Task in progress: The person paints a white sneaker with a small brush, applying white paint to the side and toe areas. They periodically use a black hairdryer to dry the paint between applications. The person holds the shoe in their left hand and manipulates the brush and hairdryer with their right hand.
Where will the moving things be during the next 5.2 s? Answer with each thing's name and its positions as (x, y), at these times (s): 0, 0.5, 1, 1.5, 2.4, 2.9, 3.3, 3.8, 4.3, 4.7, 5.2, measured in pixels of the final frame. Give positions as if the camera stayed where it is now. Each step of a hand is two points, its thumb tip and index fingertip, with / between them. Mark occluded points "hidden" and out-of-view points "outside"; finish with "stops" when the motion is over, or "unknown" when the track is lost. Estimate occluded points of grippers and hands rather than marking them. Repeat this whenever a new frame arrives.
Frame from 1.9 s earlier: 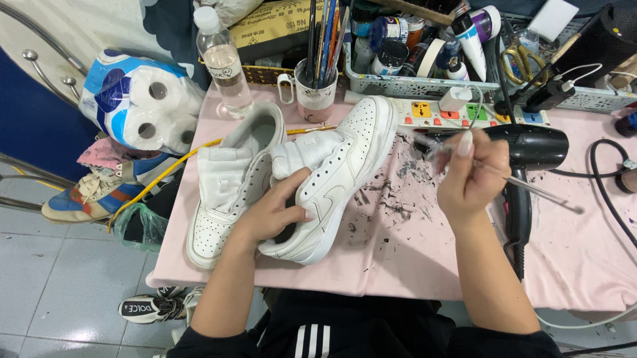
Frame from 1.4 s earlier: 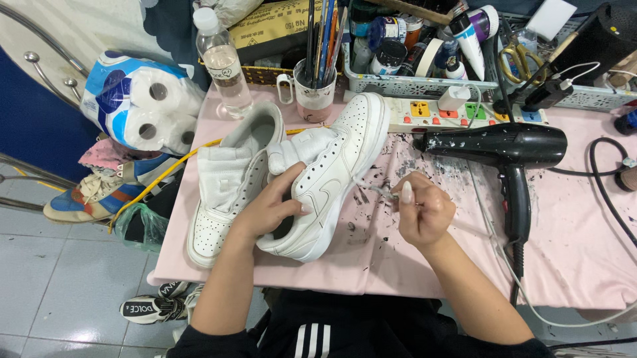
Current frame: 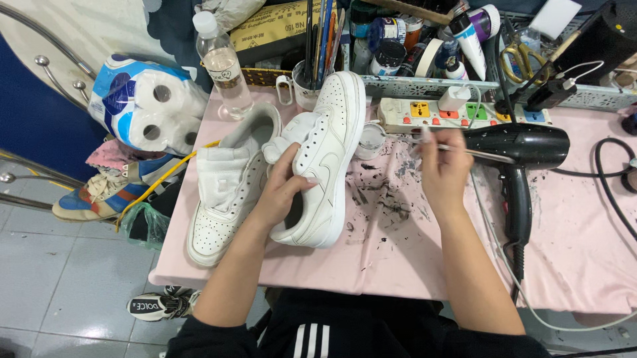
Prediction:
thin paintbrush: (453, 149) (427, 142) (469, 123) (433, 133) (474, 149) (471, 141) (453, 164) (457, 165) (458, 160) (460, 154) (449, 160)
left hand: (308, 183)/(303, 145) (315, 194)/(317, 160) (309, 197)/(312, 175) (306, 202)/(311, 179) (310, 207)/(314, 182) (309, 208)/(312, 184) (309, 208)/(313, 183) (309, 206)/(312, 182) (303, 203)/(307, 177) (300, 203)/(304, 180) (297, 201)/(301, 178)
right hand: (425, 133)/(428, 140) (383, 133)/(392, 135) (461, 107)/(457, 119) (388, 137)/(395, 135) (462, 132)/(455, 143) (459, 126)/(453, 139) (434, 135)/(435, 147) (435, 138)/(432, 151) (445, 141)/(441, 154) (445, 131)/(440, 140) (431, 142)/(430, 155)

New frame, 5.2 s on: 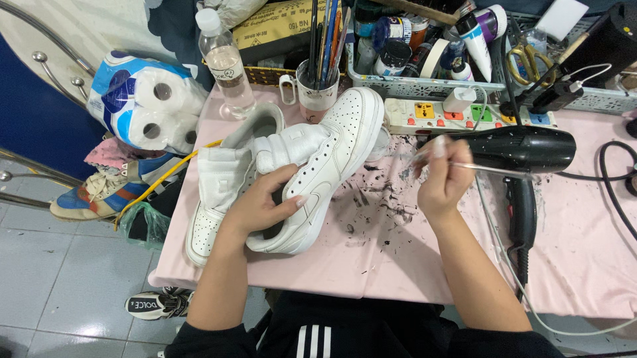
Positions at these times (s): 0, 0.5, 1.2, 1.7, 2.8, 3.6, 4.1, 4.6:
white sneaker: (320, 171) (317, 168) (316, 164) (324, 167) (331, 154) (333, 153) (335, 161) (335, 169)
thin paintbrush: (458, 164) (451, 176) (471, 164) (428, 143) (428, 143) (462, 132) (495, 134) (490, 172)
left hand: (303, 203)/(307, 180) (299, 199)/(301, 176) (293, 189)/(294, 159) (280, 171)/(289, 143) (303, 174)/(302, 146) (295, 166)/(306, 139) (297, 168)/(306, 140) (297, 167)/(310, 143)
right hand: (440, 145)/(438, 159) (431, 154)/(427, 165) (456, 145)/(450, 153) (388, 141)/(394, 140) (393, 135)/(399, 137) (460, 118)/(455, 131) (491, 125)/(489, 129) (471, 163)/(482, 162)

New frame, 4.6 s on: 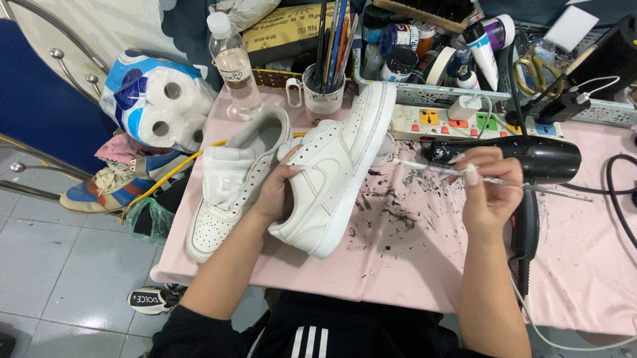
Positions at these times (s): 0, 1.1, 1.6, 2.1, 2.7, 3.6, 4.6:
white sneaker: (333, 171) (339, 163) (338, 162) (337, 163) (333, 163) (331, 161) (323, 161)
thin paintbrush: (488, 179) (499, 140) (500, 132) (485, 129) (476, 150) (411, 222) (424, 189)
left hand: (296, 168)/(310, 145) (325, 207)/(326, 194) (325, 205)/(327, 191) (323, 204)/(325, 191) (321, 202)/(321, 189) (314, 193)/(317, 176) (290, 173)/(294, 146)
right hand: (468, 169)/(479, 169) (473, 126)/(490, 126) (455, 109)/(464, 119) (446, 107)/(451, 116) (444, 121)/(453, 132) (393, 201)/(402, 206) (406, 176)/(416, 182)

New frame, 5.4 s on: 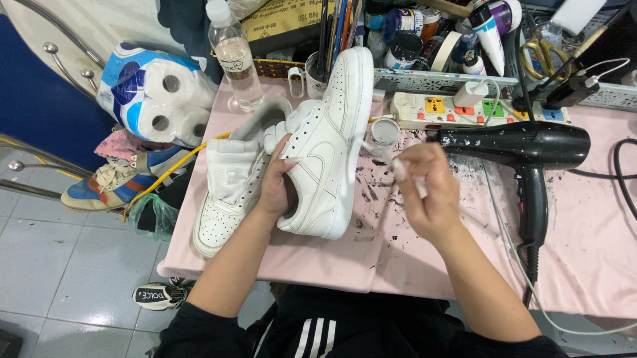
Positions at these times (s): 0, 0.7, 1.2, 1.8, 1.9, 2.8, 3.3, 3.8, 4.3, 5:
white sneaker: (326, 148) (326, 146) (329, 147) (329, 144) (328, 144) (338, 154) (349, 159) stops
thin paintbrush: (428, 191) (417, 210) (415, 227) (409, 262) (407, 263) (454, 232) (549, 175) (588, 171) (558, 135) hidden
left hand: (288, 164)/(295, 133) (289, 163)/(296, 132) (288, 164)/(297, 132) (294, 163)/(299, 132) (293, 162)/(298, 132) (303, 177)/(312, 157) (309, 189)/(313, 157) (310, 193)/(314, 161) stops
right hand: (397, 168)/(410, 173) (390, 198)/(399, 201) (386, 204)/(396, 207) (380, 232)/(386, 236) (378, 241)/(386, 243) (411, 182)/(419, 188) (483, 100)/(491, 108) (493, 96)/(498, 105) (485, 83)/(491, 90) (479, 73)/(486, 86)

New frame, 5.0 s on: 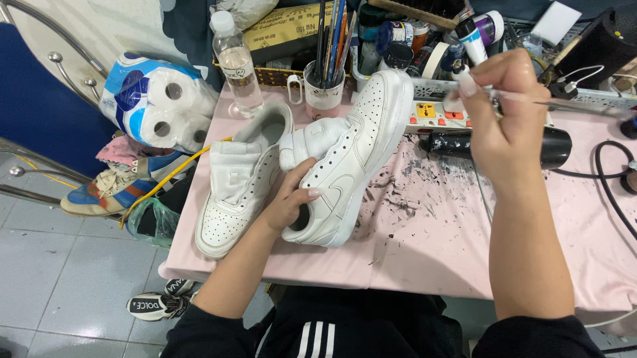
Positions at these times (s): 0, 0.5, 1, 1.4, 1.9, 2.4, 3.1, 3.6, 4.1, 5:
white sneaker: (347, 161) (347, 161) (345, 160) (337, 160) (339, 178) (359, 193) (356, 202) (339, 203) (325, 208) (322, 204)
thin paintbrush: (518, 97) (521, 135) (510, 171) (487, 203) (444, 222) stops
black hair dryer: (547, 148) (547, 148) (547, 148) (547, 148) (547, 148) (584, 158) outside (619, 89) (429, 47) (453, 129)
left hand: (313, 193)/(316, 163) (311, 192)/(315, 162) (309, 190)/(313, 160) (301, 179)/(308, 149) (308, 188)/(313, 161) (337, 202)/(336, 174) (337, 209)/(337, 181) (310, 198)/(317, 173) (292, 208)/(299, 179) (289, 209)/(302, 178)
right hand: (464, 77)/(471, 89) (473, 109)/(474, 119) (466, 145)/(473, 156) (452, 178)/(456, 180) (511, 201)/(551, 185) (530, 201)/(538, 194) (594, 157)/(633, 135) (549, 131)/(586, 95) (478, 83)/(486, 38) (485, 149)/(488, 108)

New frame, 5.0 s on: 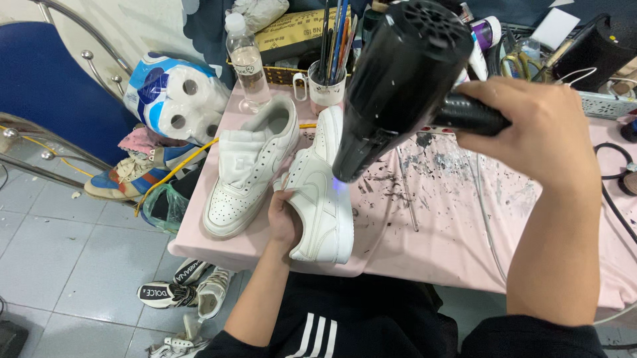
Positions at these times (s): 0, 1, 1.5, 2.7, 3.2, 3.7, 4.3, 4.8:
black hair dryer: (403, 85) (469, 109) (445, 47) (446, 144) (451, 130) (466, 97) (419, 39) (449, 121)
right hand: (463, 131)/(463, 92) (487, 167)/(504, 138) (478, 99)/(495, 72) (474, 193)/(482, 159) (477, 183)/(488, 155) (486, 161)/(508, 133) (477, 79)/(494, 46) (482, 175)/(493, 141)

